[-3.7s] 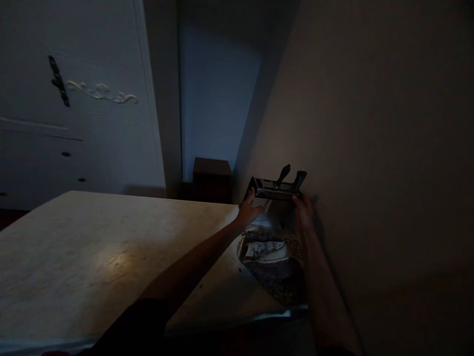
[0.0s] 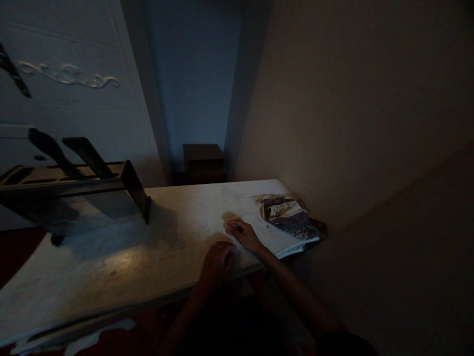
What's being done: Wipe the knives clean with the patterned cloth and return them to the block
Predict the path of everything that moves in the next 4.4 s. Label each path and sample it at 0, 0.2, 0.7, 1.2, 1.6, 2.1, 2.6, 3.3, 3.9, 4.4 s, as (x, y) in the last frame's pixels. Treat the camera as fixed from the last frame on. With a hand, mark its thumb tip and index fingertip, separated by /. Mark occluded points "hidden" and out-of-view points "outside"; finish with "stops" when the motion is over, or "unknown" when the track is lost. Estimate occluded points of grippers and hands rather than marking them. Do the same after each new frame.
patterned cloth: (289, 218) (289, 218) (289, 218) (289, 218) (289, 218) (289, 218) (286, 214) (237, 210) stops
left hand: (231, 255)/(237, 249) (230, 251)/(235, 247) (226, 245)/(228, 242) (222, 244)/(224, 242) (223, 246)/(225, 243) (223, 248)/(226, 244) (224, 252)/(228, 246) (214, 258)/(218, 253) (88, 169)/(61, 155) (106, 160)/(91, 166)
right hand: (229, 229)/(227, 226) (230, 225)/(227, 223) (229, 232)/(224, 228) (230, 234)/(223, 230) (232, 235)/(227, 229) (268, 229)/(264, 219) (275, 221)/(277, 209) (217, 221)/(222, 206) stops

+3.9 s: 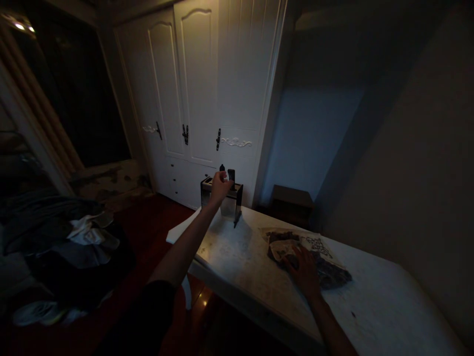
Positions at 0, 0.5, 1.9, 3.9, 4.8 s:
black-handled cleaver: (231, 188) (230, 191) (271, 189) (317, 229) (302, 221)
left hand: (231, 182)/(226, 174) (237, 180)/(230, 181) (236, 192)/(237, 191) (289, 251)/(293, 240) (290, 229)/(288, 240)

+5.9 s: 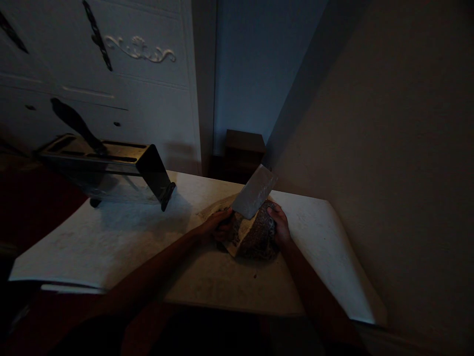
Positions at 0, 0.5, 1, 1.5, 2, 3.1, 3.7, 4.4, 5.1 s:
black-handled cleaver: (251, 195) (252, 197) (254, 199) (250, 196) (249, 194) (261, 200) (247, 196) (246, 197) (243, 205)
patterned cloth: (252, 233) (252, 237) (252, 238) (254, 230) (256, 229) (244, 232) (246, 229) (243, 232) (246, 226)
left hand: (232, 209)/(232, 222) (233, 212)/(231, 225) (234, 214)/(229, 226) (234, 211)/(228, 223) (235, 211)/(228, 222) (231, 208)/(228, 226) (227, 210)/(222, 222) (229, 213)/(219, 222) (227, 230)/(224, 229)
right hand: (267, 209)/(266, 204) (259, 215)/(261, 213) (265, 210)/(267, 207) (280, 204)/(280, 204) (279, 205)/(275, 208) (239, 221)/(246, 199) (249, 218)/(263, 199) (253, 224)/(262, 207) (256, 209)/(277, 194)

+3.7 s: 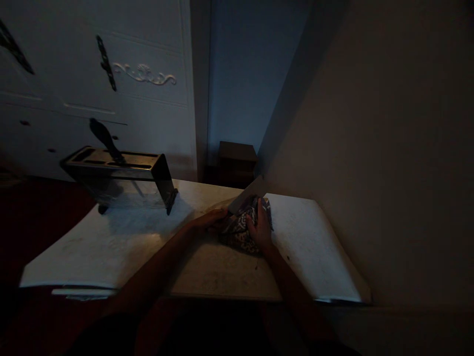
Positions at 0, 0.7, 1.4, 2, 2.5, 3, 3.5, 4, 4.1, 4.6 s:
left hand: (228, 209)/(224, 222) (230, 212)/(221, 221) (229, 228)/(225, 228) (228, 221)/(226, 221) (226, 215)/(223, 217) (229, 220)/(221, 222) (227, 217)/(218, 219) (226, 214)/(216, 219) (226, 214)/(219, 218) (231, 209)/(229, 213)
right hand: (248, 216)/(259, 200) (252, 221)/(259, 205) (253, 208)/(270, 194) (255, 211)/(265, 200) (248, 218)/(258, 200) (239, 224)/(237, 206) (244, 218)/(248, 200) (246, 225)/(237, 217) (248, 224)/(238, 217) (249, 222)/(241, 212)

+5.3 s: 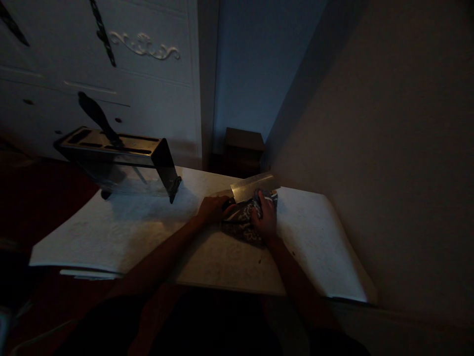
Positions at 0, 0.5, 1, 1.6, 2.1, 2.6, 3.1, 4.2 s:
black-handled cleaver: (249, 189) (252, 189) (250, 188) (249, 189) (259, 194) (250, 197) (251, 195) (254, 188)
patterned cloth: (247, 218) (254, 216) (254, 212) (255, 213) (265, 214) (260, 216) stops
right hand: (254, 208)/(259, 191) (265, 203)/(286, 191) (259, 210)/(271, 193) (260, 217)/(263, 204) (239, 214)/(241, 194) (258, 202)/(270, 187) (267, 201)/(280, 190) (241, 213)/(236, 201)

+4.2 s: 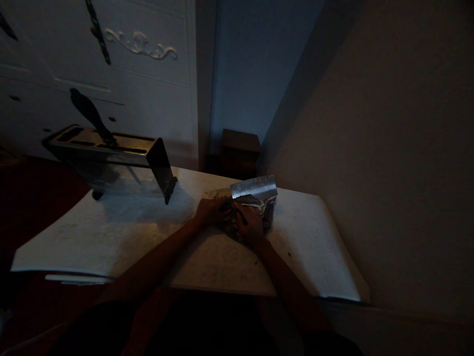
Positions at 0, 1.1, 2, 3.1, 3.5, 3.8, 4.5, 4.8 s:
right hand: (238, 214)/(233, 202) (256, 203)/(266, 189) (236, 219)/(232, 205) (241, 214)/(243, 195) (249, 207)/(267, 189) (254, 205)/(278, 191) (270, 202)/(285, 190) (270, 203)/(283, 192)

